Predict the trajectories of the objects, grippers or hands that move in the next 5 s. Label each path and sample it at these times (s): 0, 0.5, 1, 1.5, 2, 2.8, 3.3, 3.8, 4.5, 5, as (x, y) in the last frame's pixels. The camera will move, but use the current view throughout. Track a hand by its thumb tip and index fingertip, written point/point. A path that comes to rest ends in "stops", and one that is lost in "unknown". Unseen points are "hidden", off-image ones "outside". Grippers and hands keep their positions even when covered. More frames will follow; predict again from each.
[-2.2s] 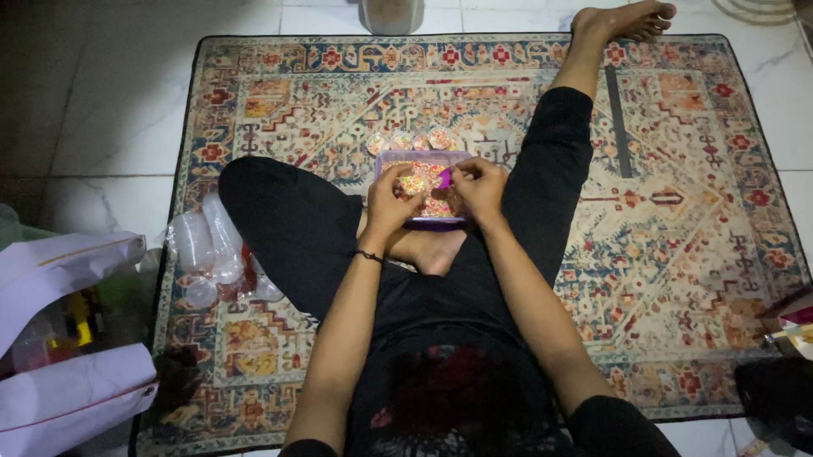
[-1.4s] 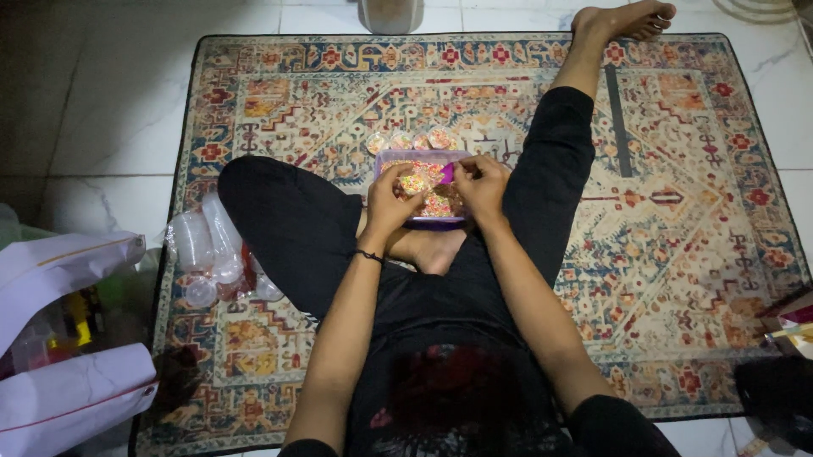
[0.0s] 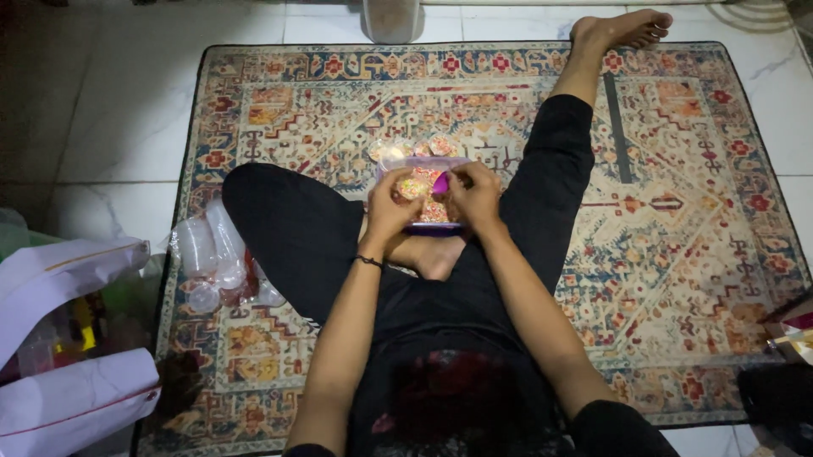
small magenta plastic scoop: (441, 184) (437, 194) (433, 204) (431, 204) (442, 186) (447, 182) (441, 167) (439, 190) (431, 199) (441, 184)
right hand: (450, 174)/(452, 171) (441, 183)/(443, 181) (436, 196)/(436, 192) (434, 194)/(434, 190) (449, 179)/(450, 175) (459, 176)/(460, 172) (453, 161)/(456, 162) (447, 181)/(449, 179) (437, 190)/(439, 187) (450, 177)/(453, 174)

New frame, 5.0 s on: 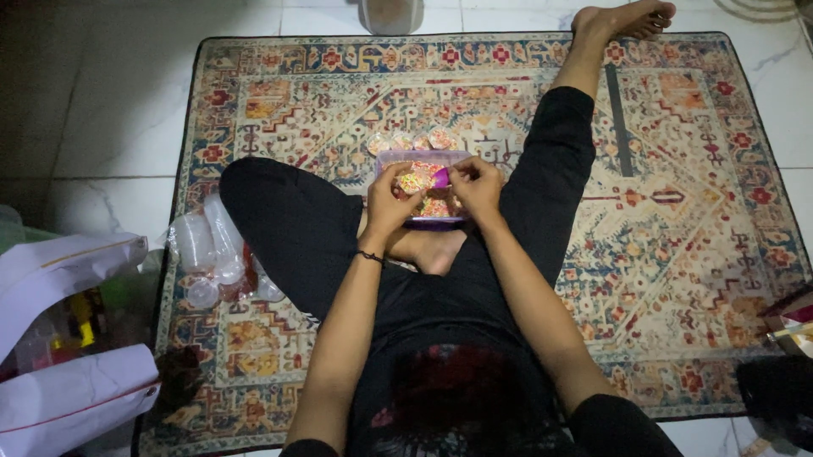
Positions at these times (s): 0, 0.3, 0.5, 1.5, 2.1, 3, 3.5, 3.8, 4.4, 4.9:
small magenta plastic scoop: (441, 178) (443, 176) (444, 176) (440, 182) (430, 198) (445, 176) (448, 174) (432, 173) (437, 182) (438, 181)
right hand: (450, 171)/(453, 167) (454, 170)/(457, 167) (455, 168)/(457, 167) (449, 174)/(451, 170) (435, 193)/(435, 192) (458, 171)/(457, 167) (462, 169)/(461, 166) (445, 168)/(446, 166) stops

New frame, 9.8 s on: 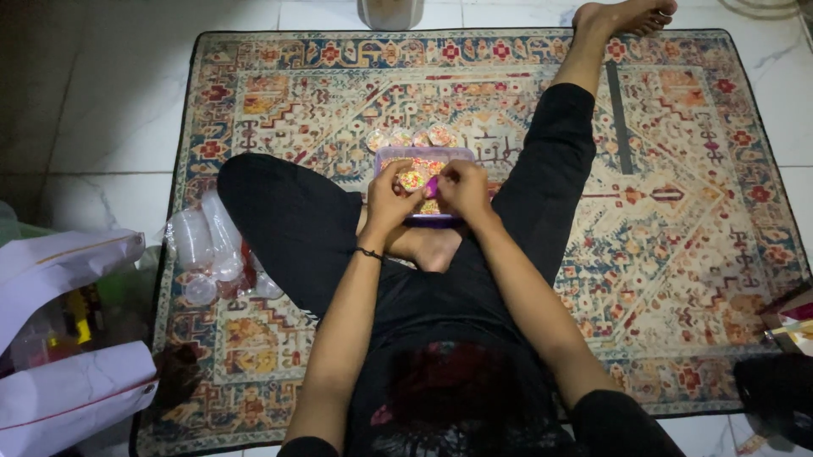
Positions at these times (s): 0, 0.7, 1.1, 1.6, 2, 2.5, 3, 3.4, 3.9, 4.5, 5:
small magenta plastic scoop: (432, 187) (442, 172) (437, 168) (435, 182) (434, 192) (441, 177) (442, 176) (442, 174) (444, 172) (444, 173) (432, 198)
right hand: (439, 177)/(441, 174) (457, 168)/(457, 164) (449, 162)/(450, 159) (438, 192)/(443, 189) (440, 184)/(439, 181) (451, 173)/(453, 168) (452, 171)/(454, 167) (452, 170)/(455, 166) (461, 168)/(458, 164) (456, 166)/(456, 163) (432, 190)/(433, 186)

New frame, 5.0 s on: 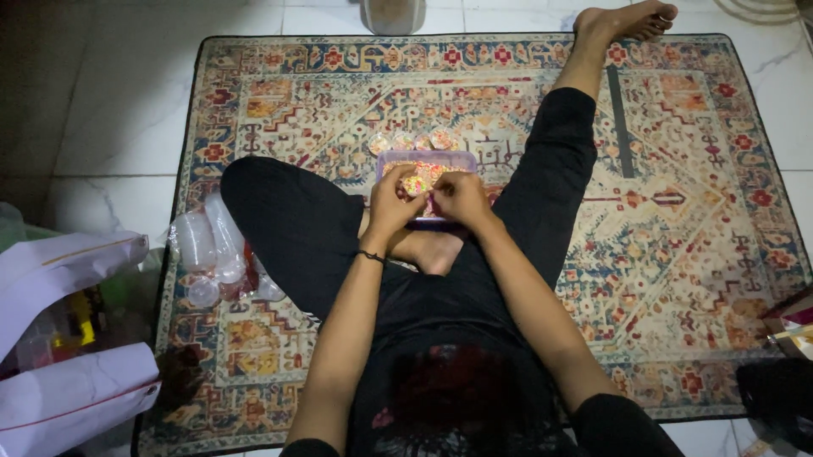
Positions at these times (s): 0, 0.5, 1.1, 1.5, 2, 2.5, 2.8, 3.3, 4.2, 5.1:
small magenta plastic scoop: (433, 201) (441, 181) (444, 178) (444, 177) (444, 178) (445, 177) (444, 170) (445, 175) hidden (439, 180)
right hand: (434, 193)/(435, 188) (450, 174)/(452, 171) (455, 173)/(457, 169) (455, 171)/(459, 168) (456, 172)/(458, 169) (457, 171)/(459, 168) (455, 166)/(458, 165) (457, 170)/(458, 164) (433, 195)/(433, 191) (449, 172)/(451, 171)

